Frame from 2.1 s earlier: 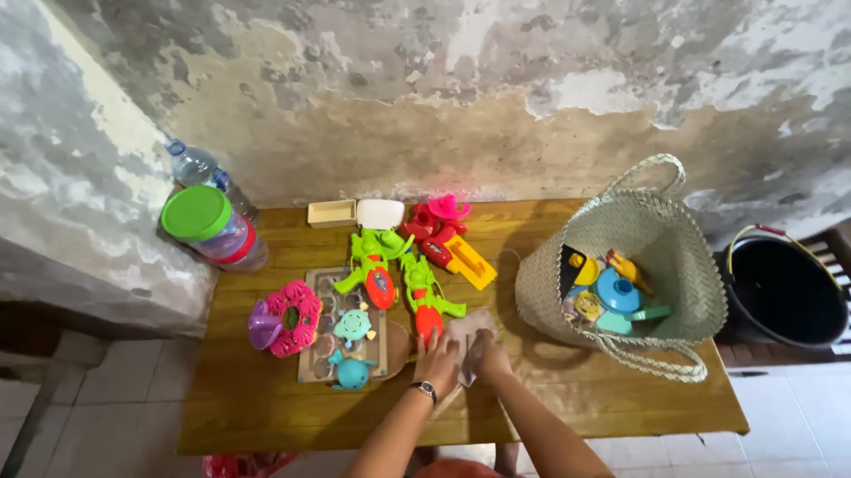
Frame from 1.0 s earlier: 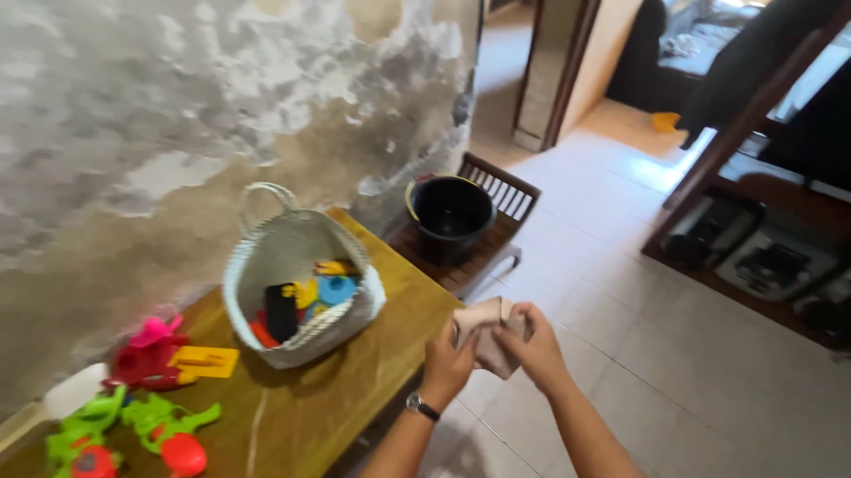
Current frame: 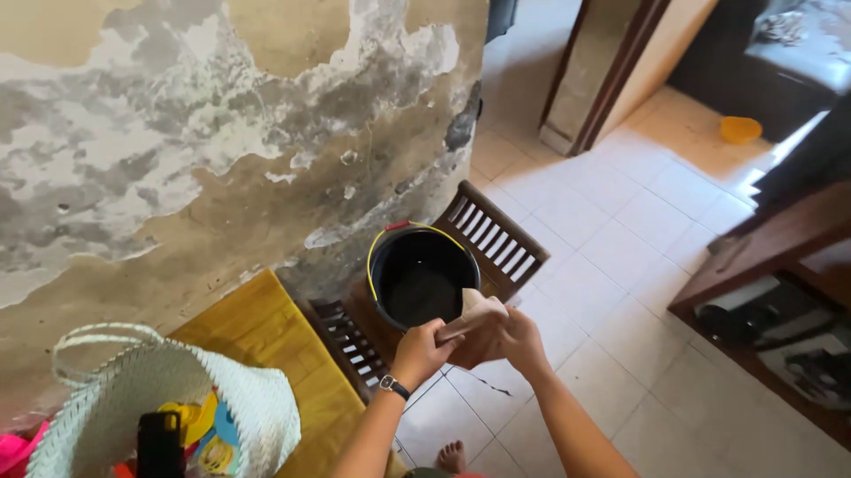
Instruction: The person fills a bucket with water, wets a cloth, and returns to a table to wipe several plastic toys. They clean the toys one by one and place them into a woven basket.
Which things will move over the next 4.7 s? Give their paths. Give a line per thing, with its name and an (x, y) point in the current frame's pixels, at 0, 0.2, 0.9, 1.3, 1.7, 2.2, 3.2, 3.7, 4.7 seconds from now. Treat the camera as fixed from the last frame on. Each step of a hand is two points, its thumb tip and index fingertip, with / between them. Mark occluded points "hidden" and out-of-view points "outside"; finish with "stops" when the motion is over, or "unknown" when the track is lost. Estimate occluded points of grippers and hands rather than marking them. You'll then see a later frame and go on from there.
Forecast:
beige cloth: (473, 328) (476, 295) (524, 66) stops
black bucket with yellow handle: (423, 278) (423, 278) (417, 289) (441, 275) (524, 187) (605, 63) outside outside outside
left hand: (456, 344)/(445, 341) (437, 312)/(437, 307) (386, 313)/(362, 323) (391, 294)/(387, 304) (461, 195)/(459, 211) (541, 78)/(537, 89) outside outside outside
right hand: (493, 324)/(494, 310) (497, 285)/(491, 272) (447, 261)/(453, 249) (477, 247)/(486, 252) (572, 169)/(583, 174) (657, 35)/(663, 44) outside outside outside

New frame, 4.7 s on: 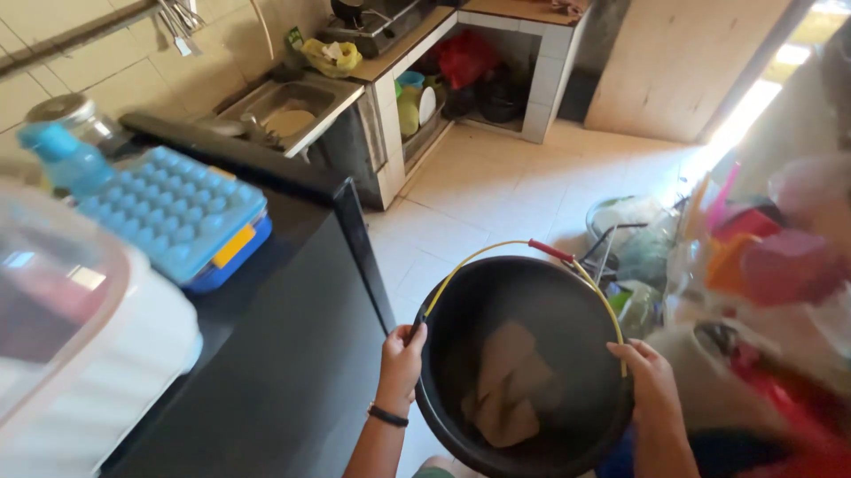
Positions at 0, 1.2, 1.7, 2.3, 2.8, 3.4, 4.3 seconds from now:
beige cloth: (509, 385) (509, 385) (509, 385) (509, 385) (509, 385) (327, 81) (299, 99)
black bucket with yellow handle: (523, 366) (432, 95) (372, 83) (352, 75) (351, 81) (340, 67) (336, 68)
left hand: (423, 325)/(420, 338) (374, 113)/(379, 126) (326, 102)/(332, 108) (323, 110)/(330, 115) (323, 108)/(324, 121) (328, 96)/(332, 89) (299, 98)/(298, 112)
right hand: (610, 348)/(609, 350) (460, 60)/(467, 60) (392, 46)/(397, 51) (344, 29)/(348, 30) (334, 34)/(340, 36) (325, 38)/(332, 42) (318, 40)/(326, 44)

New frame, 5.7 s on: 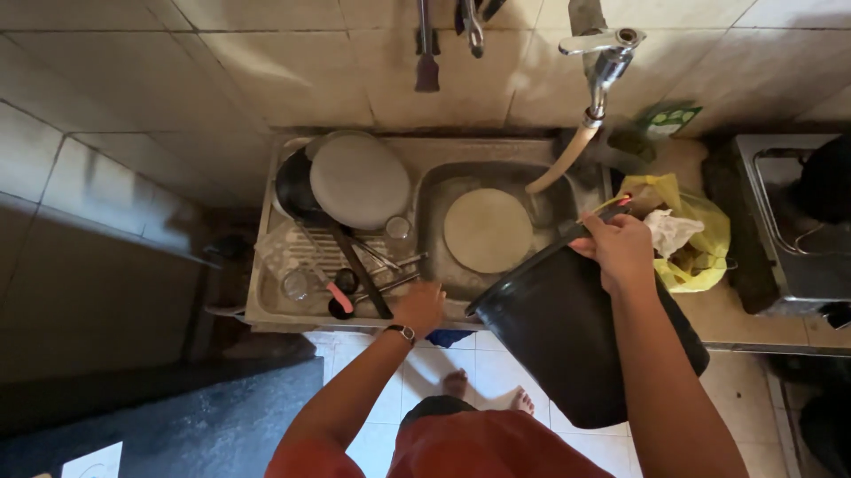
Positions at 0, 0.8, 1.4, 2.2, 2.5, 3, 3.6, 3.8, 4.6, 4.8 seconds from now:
beige cloth: (428, 287) (414, 274) (407, 281) stops
black bucket with yellow handle: (585, 325) (573, 336) (562, 373) outside outside outside outside outside outside outside
left hand: (446, 294)/(437, 290) (434, 288)/(422, 268) (421, 356)/(418, 332) outside outside outside outside outside outside outside
right hand: (585, 212)/(605, 220) (626, 290)/(634, 288) (673, 377)/(672, 364) outside outside outside outside outside outside outside

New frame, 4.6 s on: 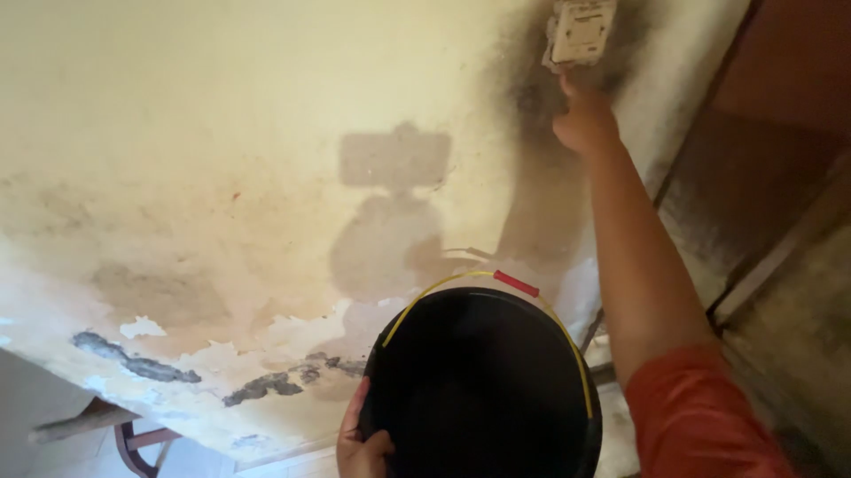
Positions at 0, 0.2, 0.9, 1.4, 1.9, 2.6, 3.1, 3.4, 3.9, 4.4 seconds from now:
black bucket with yellow handle: (481, 392) (457, 388) outside outside hidden hidden outside outside outside outside
left hand: (394, 443)/(366, 379) (372, 437)/(348, 378) outside/(496, 434) outside unknown
right hand: (568, 123)/(563, 67) (529, 216)/(518, 206) outside unknown

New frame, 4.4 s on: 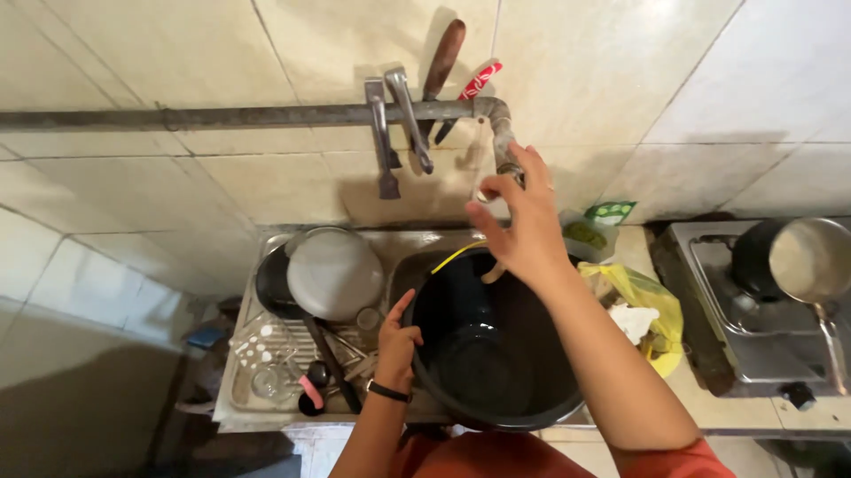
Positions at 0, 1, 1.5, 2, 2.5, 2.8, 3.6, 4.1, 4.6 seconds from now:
black bucket with yellow handle: (495, 340) (495, 337) (502, 339) (503, 339) (507, 337) (549, 346) (582, 335) (492, 312) (494, 323)
beige tap hose: (495, 272) (515, 252) (505, 293) (510, 265) stops
tap lever handle: (497, 189) (534, 194) stops
left hand: (422, 344)/(410, 293) (416, 358)/(400, 307) (424, 359)/(408, 308) (420, 365)/(404, 314) (422, 359)/(408, 322) (489, 388)/(499, 351) (499, 376)/(508, 339) (405, 328)/(392, 284) (410, 328)/(397, 287)
right hand: (470, 204)/(485, 189) (508, 270)/(519, 266) (495, 285)/(493, 293) (514, 290)/(515, 269) (578, 281)/(577, 277) (554, 254)/(565, 243) (548, 242)/(554, 243) (590, 301)/(578, 286) (584, 324)/(586, 307)

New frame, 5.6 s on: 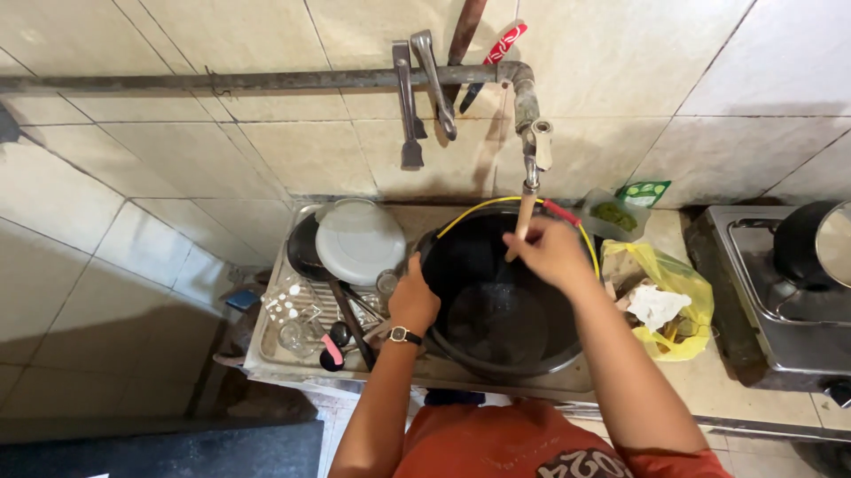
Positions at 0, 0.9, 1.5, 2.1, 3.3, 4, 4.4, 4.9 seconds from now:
right hand: (504, 239)/(515, 236) (506, 261)/(513, 266) (510, 252)/(517, 252) (513, 264)/(519, 267) stops

